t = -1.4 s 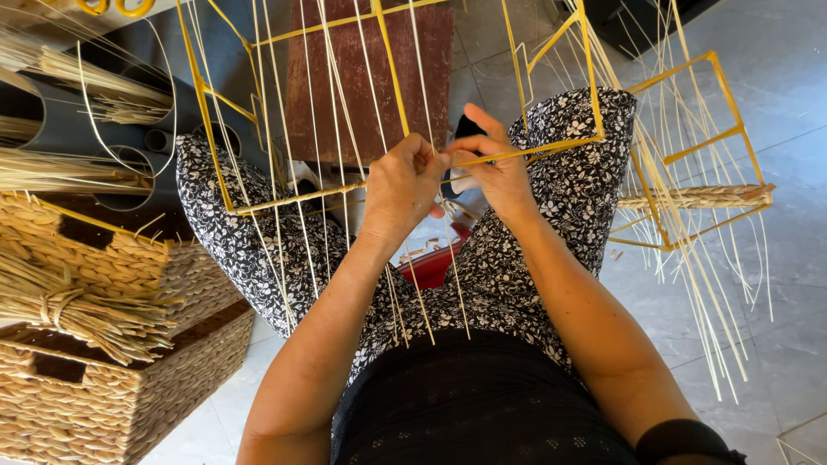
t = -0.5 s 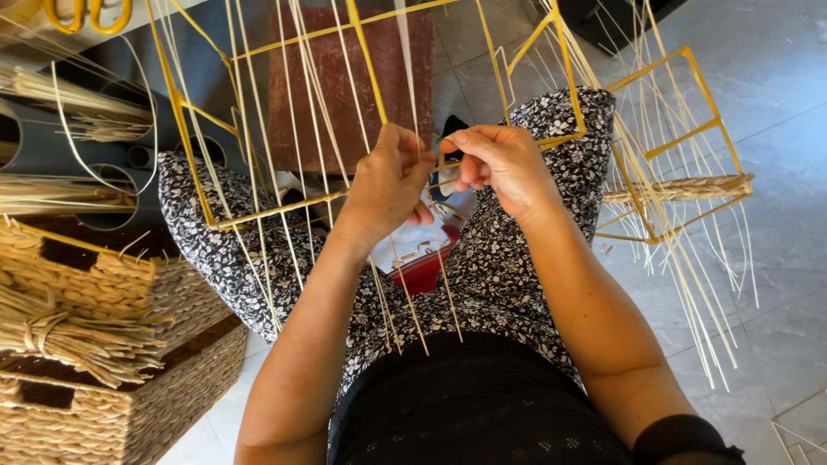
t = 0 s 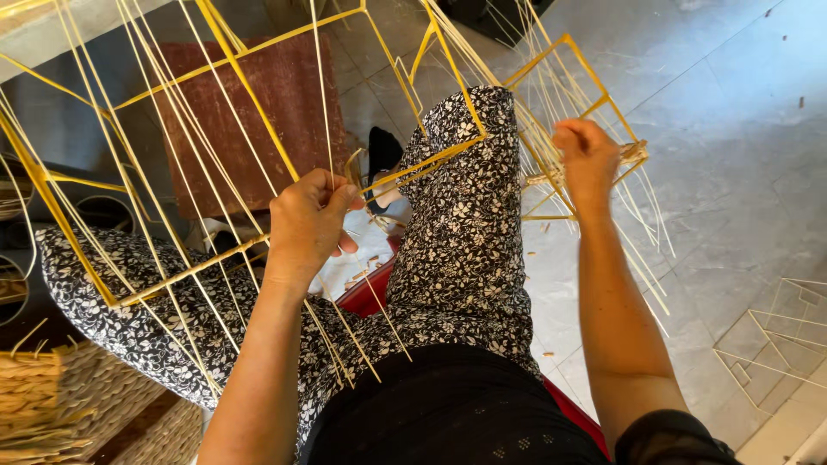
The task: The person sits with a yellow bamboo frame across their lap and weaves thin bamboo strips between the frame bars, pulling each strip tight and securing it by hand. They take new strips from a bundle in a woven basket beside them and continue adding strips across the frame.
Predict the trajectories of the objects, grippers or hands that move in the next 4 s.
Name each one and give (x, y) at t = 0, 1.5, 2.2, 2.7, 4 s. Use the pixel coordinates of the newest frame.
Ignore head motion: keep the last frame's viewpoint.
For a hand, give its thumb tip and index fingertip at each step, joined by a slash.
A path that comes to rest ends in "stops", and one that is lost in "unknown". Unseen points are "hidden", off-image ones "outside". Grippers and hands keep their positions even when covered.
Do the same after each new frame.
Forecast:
yellow rectangular basket frame: (265, 116) (264, 134) stops
thin white bamboo stick: hidden (360, 142) (349, 185) (358, 204) (350, 208)
short flat straw strip: (354, 165) (342, 168) (339, 176) (332, 168) (367, 203)
left hand: (350, 186)/(352, 195) (347, 185)/(335, 189) (341, 191)/(327, 188) (339, 192)/(330, 181) (340, 180)/(338, 190)
right hand: (556, 131)/(554, 124) (347, 23)/(343, 36) (374, 236)/(371, 244) (378, 244)/(379, 255) (384, 199)/(383, 211)

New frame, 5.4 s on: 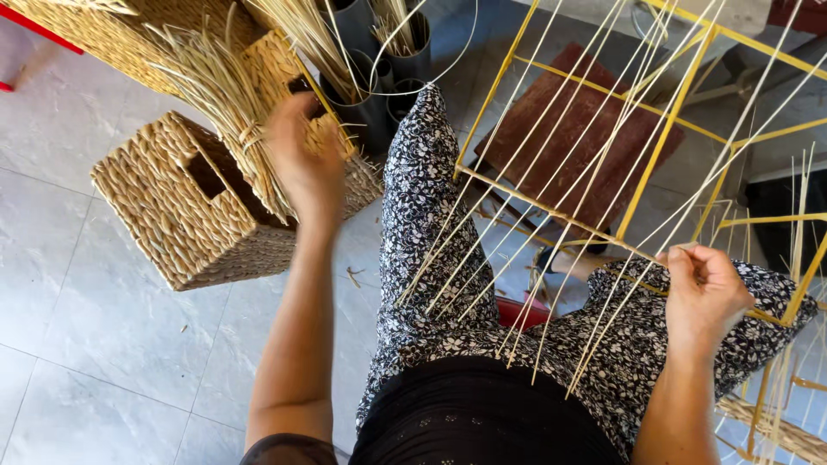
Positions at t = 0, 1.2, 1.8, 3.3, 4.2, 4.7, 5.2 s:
yellow rectangular basket frame: (659, 149) (676, 148) (720, 140) (720, 140) (693, 156) (675, 156) (674, 153)
tied bundle of dried straw: (243, 133) (563, 211) (667, 235) (680, 234) (620, 202) (237, 146) (255, 141)
short flat straw strip: (662, 261) hidden hidden hidden hidden (696, 241) (694, 242)
long flat straw strip: hidden hidden hidden outside (716, 264) (719, 253) (725, 257)
left hand: (337, 128)/(307, 99) (577, 268)/(627, 233) (691, 276)/(715, 263) (703, 273)/(725, 264) (666, 247)/(687, 211) (294, 159)/(276, 148) (396, 153)/(396, 140)
right hand: (677, 252)/(678, 252) (697, 256)/(704, 248) (746, 262)/(755, 241) outside (689, 255)/(684, 252) (683, 250)/(683, 250) (687, 251)/(689, 243)

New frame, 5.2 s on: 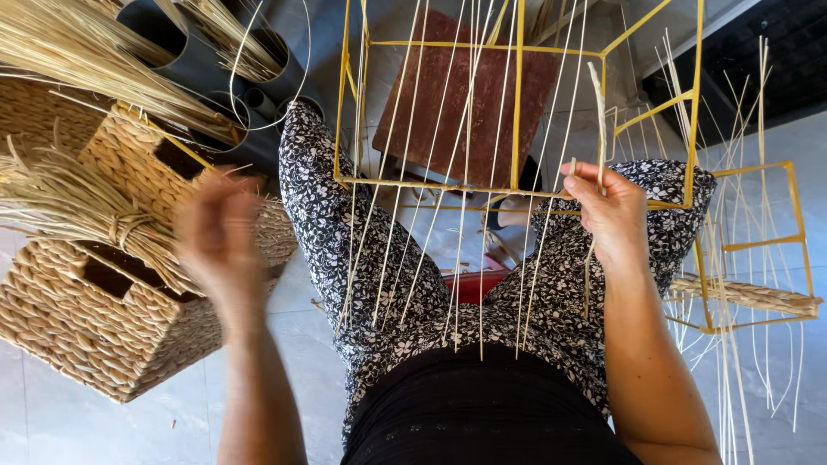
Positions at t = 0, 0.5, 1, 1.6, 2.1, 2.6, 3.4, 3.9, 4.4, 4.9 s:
yellow rectangular basket frame: (517, 97) (537, 91) (549, 87) (539, 95) (545, 95) (543, 94) (548, 94) stops
thin white bamboo stick: (553, 191) (571, 177) (573, 182) (566, 182) (568, 185) stops
short flat straw strip: (571, 171) (578, 176) (592, 180) (586, 187) (586, 212) (587, 210) (599, 172) (603, 175) (598, 180) hidden
long flat straw strip: (601, 174) (622, 166) (638, 170) (653, 164) (641, 217) (639, 207) (621, 196) (619, 198) (727, 162) (600, 107)
left hand: (242, 202)/(234, 189) (571, 199)/(570, 182) (577, 184)/(584, 186) (567, 183)/(569, 185) (567, 193)/(571, 183) (572, 184)/(571, 185) (579, 181)/(572, 188) (588, 181)/(581, 171) (588, 184)/(582, 177) (587, 181)/(580, 180)
right hand: (568, 181)/(569, 172) (589, 175)/(591, 173) (604, 184)/(597, 170) (650, 186)/(632, 174) (664, 232)/(640, 232) (653, 220)/(652, 210) (609, 192)/(622, 174) (611, 211)/(629, 189) (621, 162)/(612, 163) (593, 220)/(587, 209)

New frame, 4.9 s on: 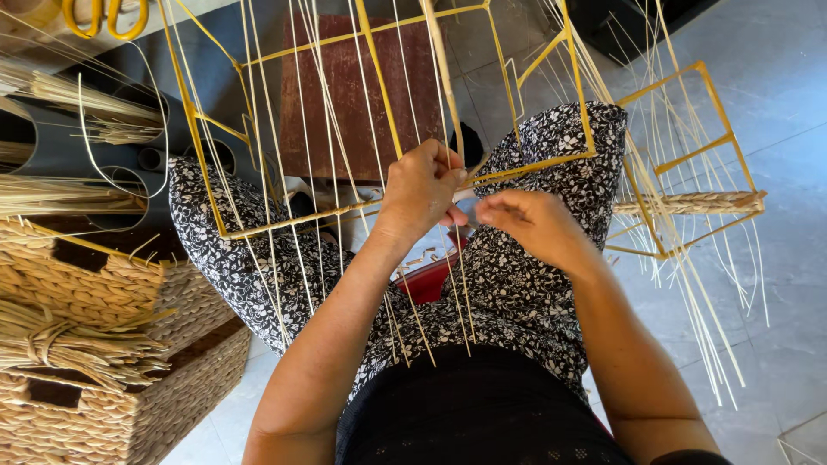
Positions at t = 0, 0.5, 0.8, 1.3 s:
long flat straw strip: (448, 90) (432, 135) (508, 225) (465, 88)
right hand: (486, 204)/(481, 193) (472, 198)/(463, 192) (494, 193)/(485, 208) (505, 175)/(491, 192)

